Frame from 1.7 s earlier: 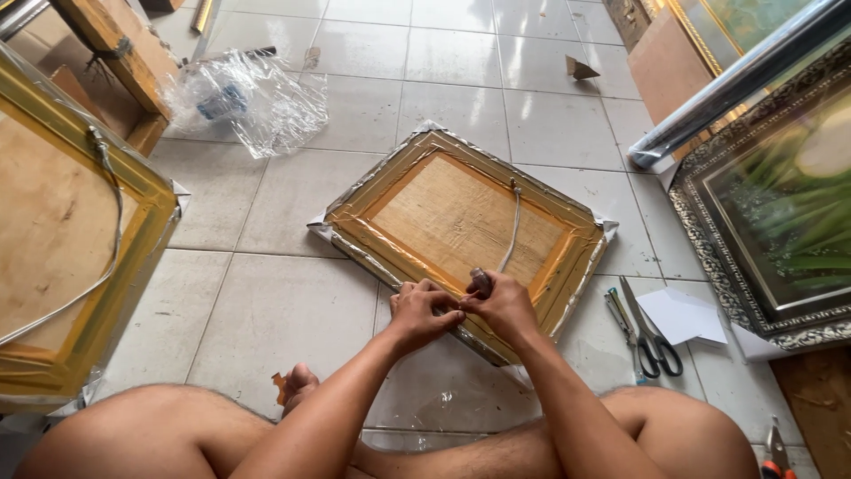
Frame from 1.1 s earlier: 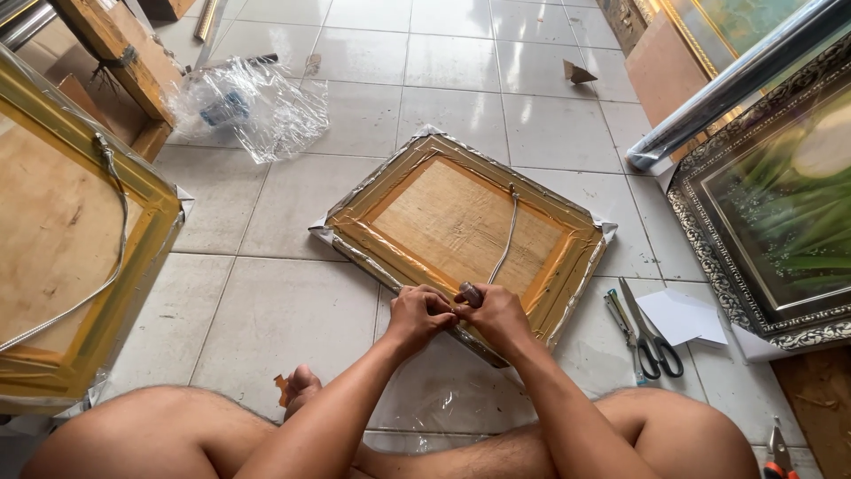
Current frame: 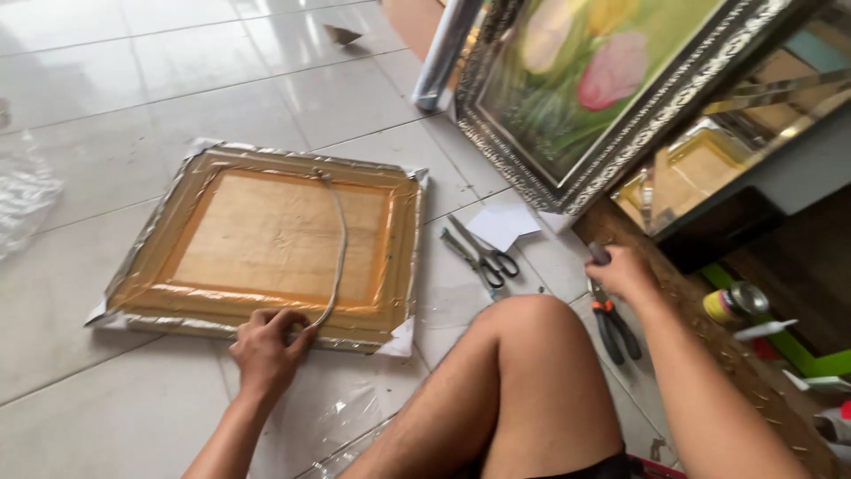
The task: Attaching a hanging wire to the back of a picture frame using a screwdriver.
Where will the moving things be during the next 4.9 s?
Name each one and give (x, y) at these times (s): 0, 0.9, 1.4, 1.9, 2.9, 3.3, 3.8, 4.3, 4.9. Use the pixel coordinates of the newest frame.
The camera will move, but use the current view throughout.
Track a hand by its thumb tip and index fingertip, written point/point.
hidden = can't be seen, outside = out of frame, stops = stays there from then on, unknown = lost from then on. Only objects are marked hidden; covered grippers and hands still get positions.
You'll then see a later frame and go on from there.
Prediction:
small gold picture frame: (273, 246) (259, 261) (259, 261) (262, 242) (176, 237) stops
silver hanging wire: (342, 246) (347, 243) (427, 225) (643, 286) (610, 311) stops
screwdriver with red collar: (598, 254) (420, 258) (486, 203) (699, 275) (301, 247) (378, 235) (275, 328) (269, 326) (277, 322)
left hand: (316, 330)/(305, 322) (364, 298)/(363, 291) (312, 294)/(307, 286) (386, 381)/(389, 333) (215, 283)/(267, 295) (225, 290)/(251, 321) (166, 306)/(180, 296) (207, 311)/(231, 302) (260, 314)/(288, 315)
right hand: (588, 269)/(597, 267) (405, 302)/(392, 244) (459, 229)/(464, 212) (675, 285)/(682, 281) (311, 202)/(315, 208) (399, 221)/(398, 227) (314, 313)/(302, 320) (310, 319)/(299, 331) (293, 329)/(277, 332)

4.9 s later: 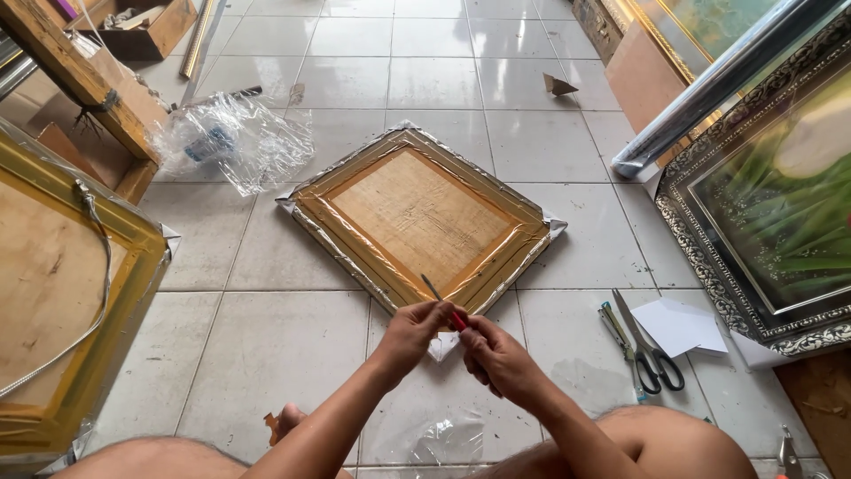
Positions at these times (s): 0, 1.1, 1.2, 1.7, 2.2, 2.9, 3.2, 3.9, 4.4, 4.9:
screwdriver with red collar: (456, 318) (474, 353) (476, 358) (479, 357) (478, 351) (475, 356) (473, 358) (456, 346) (464, 345) (464, 353)
left hand: (449, 305)/(465, 316) (413, 361)/(448, 335) (419, 370)/(446, 342) (424, 374)/(445, 337) (423, 376)/(443, 334) (412, 363)/(419, 315) (400, 363)/(423, 334) (394, 361)/(427, 335) stops
right hand: (469, 331)/(449, 326) (483, 368)/(484, 369) (480, 370)/(477, 361) (481, 362)/(472, 364) (477, 356)/(479, 357) (478, 363)/(477, 362) (482, 365)/(481, 358) (470, 356)/(461, 352) (465, 350)/(464, 354) (472, 353)/(468, 371)

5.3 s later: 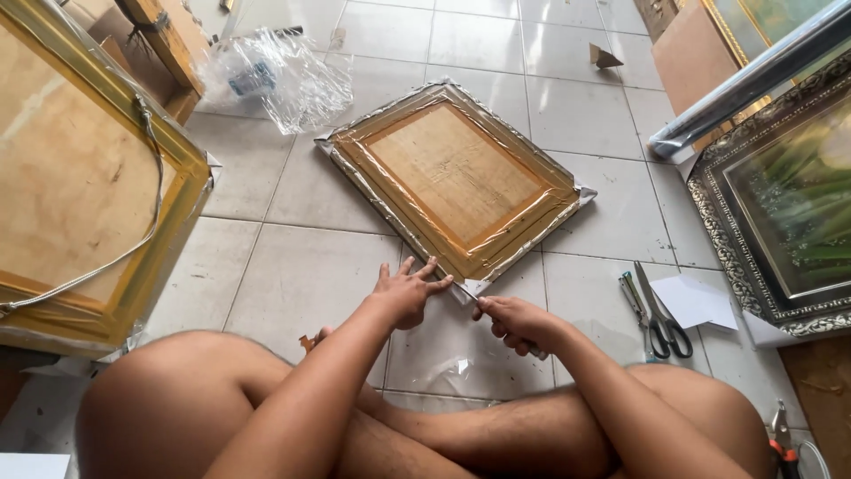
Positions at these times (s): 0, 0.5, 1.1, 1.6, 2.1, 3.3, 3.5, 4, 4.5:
small gold picture frame: (455, 180) (453, 177) (454, 178) (450, 184) (452, 183) (420, 175) (400, 193) (395, 209) (393, 208)
screwdriver with red collar: (481, 305) (484, 297) (485, 294) (482, 293) (479, 292) (520, 276) (553, 256) (535, 278) (533, 281)
left hand: (410, 306)/(448, 281) (409, 308)/(447, 280) (404, 302)/(443, 272) (407, 305)/(443, 276) (408, 306)/(443, 275) (433, 294)/(437, 255) (451, 302)/(461, 267) (466, 313)/(471, 267) (470, 318)/(473, 267)
right hand: (486, 301)/(482, 321) (490, 297)/(491, 320) (486, 295)/(499, 313) (483, 293)/(502, 298) (480, 298)/(497, 304) (508, 291)/(522, 235) (537, 272)/(559, 244) (536, 292)/(538, 277) (541, 304)/(537, 282)

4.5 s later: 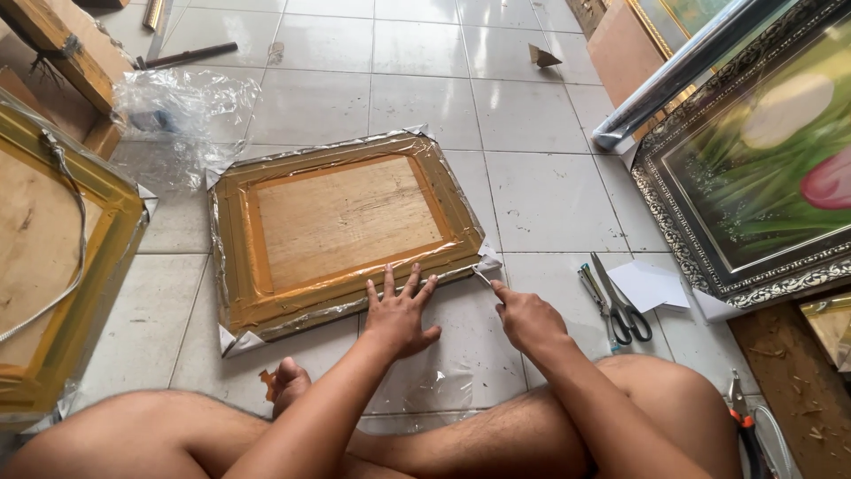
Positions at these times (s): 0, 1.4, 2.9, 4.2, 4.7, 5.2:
screwdriver with red collar: (493, 286) (492, 291) (467, 285) (473, 294) (459, 286) (456, 285)
left hand: (436, 331)/(434, 279) (447, 319)/(440, 279) (439, 321)/(422, 273) (420, 309)/(406, 265) (403, 270)/(379, 252) (407, 272)/(383, 246)
right hand: (503, 308)/(497, 287) (496, 303)/(496, 293) (479, 304)/(474, 287) (466, 313)/(470, 292) (467, 302)/(463, 285) (466, 290)/(455, 284)

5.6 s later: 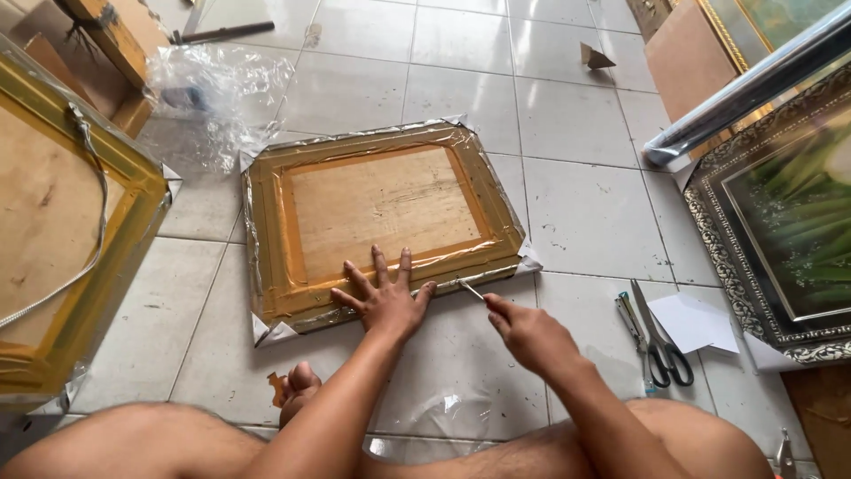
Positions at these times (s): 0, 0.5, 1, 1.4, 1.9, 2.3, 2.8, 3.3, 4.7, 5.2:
small gold picture frame: (383, 220) (381, 215) (382, 218) (385, 219) (384, 216) (396, 220) (400, 219) (394, 221) stops
screwdriver with red collar: (485, 302) (483, 290) (485, 296) (486, 303) (489, 309) (478, 319) (480, 306) (481, 305) (480, 308) (472, 310)
left hand: (430, 284)/(406, 253) (430, 282)/(410, 250) (428, 282)/(409, 251) (429, 282)/(409, 251) (405, 273)/(386, 253) (413, 297)/(376, 269) (431, 291)/(397, 259) stops
right hand: (493, 315)/(491, 301) (493, 301)/(481, 293) (496, 303)/(484, 294) (493, 298)/(484, 308) (492, 310)/(489, 324) (484, 334)/(481, 307) (488, 326)/(484, 306) (485, 319)/(485, 304) (486, 317)/(485, 305) (475, 324)/(472, 315)

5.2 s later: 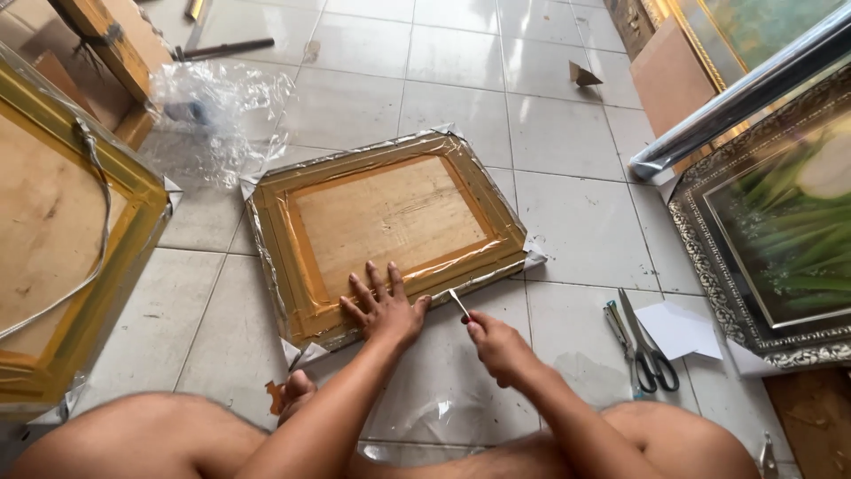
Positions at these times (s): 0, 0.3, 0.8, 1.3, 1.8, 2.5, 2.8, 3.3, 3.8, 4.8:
small gold picture frame: (388, 230) (388, 231) (390, 225) (403, 215) (425, 212) stops
screwdriver with red collar: (467, 317) (466, 316) (484, 313) (472, 314) (487, 291) (491, 283) (493, 291) (496, 293) (510, 282) (480, 292)
left hand: (425, 298)/(391, 268) (426, 293)/(393, 265) (413, 292)/(389, 261) (326, 270)/(296, 282) (448, 326)/(441, 273) (439, 333)/(434, 280) (439, 335)/(435, 279) (439, 337)/(436, 280) (439, 337)/(439, 279) (434, 345)/(442, 282)
right hand: (470, 330)/(467, 322) (465, 330)/(460, 321) (492, 298)/(474, 303) (472, 329)/(473, 306) (496, 310)/(492, 291) (502, 294)/(491, 285) (498, 302)/(494, 290) (502, 294)/(499, 299) (512, 280)/(501, 293) (487, 301)/(480, 290)

